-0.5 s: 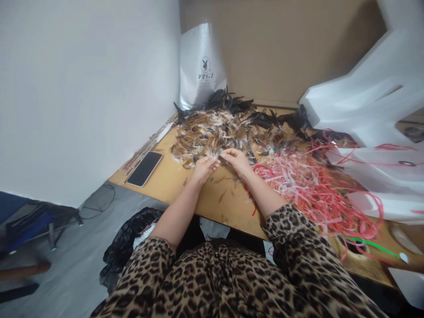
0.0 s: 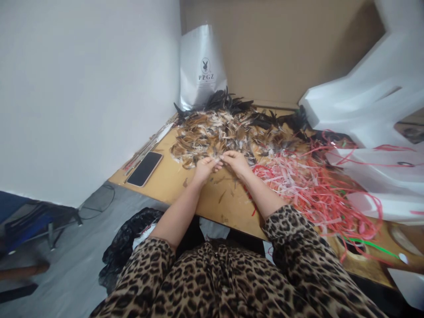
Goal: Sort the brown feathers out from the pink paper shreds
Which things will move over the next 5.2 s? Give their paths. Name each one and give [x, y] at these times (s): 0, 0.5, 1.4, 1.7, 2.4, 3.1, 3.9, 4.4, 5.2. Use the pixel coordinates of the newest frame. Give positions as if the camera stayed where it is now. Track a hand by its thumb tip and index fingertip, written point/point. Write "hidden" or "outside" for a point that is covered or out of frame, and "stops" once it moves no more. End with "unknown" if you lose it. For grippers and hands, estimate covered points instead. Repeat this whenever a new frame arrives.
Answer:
right hand: [221, 156]/[223, 158] [225, 157]/[225, 157] [224, 155]/[224, 156] [220, 156]/[221, 157] [229, 159]/[226, 158] [224, 162]/[223, 164] [224, 153]/[224, 154] [227, 155]/[229, 159] [221, 155]/[222, 156]

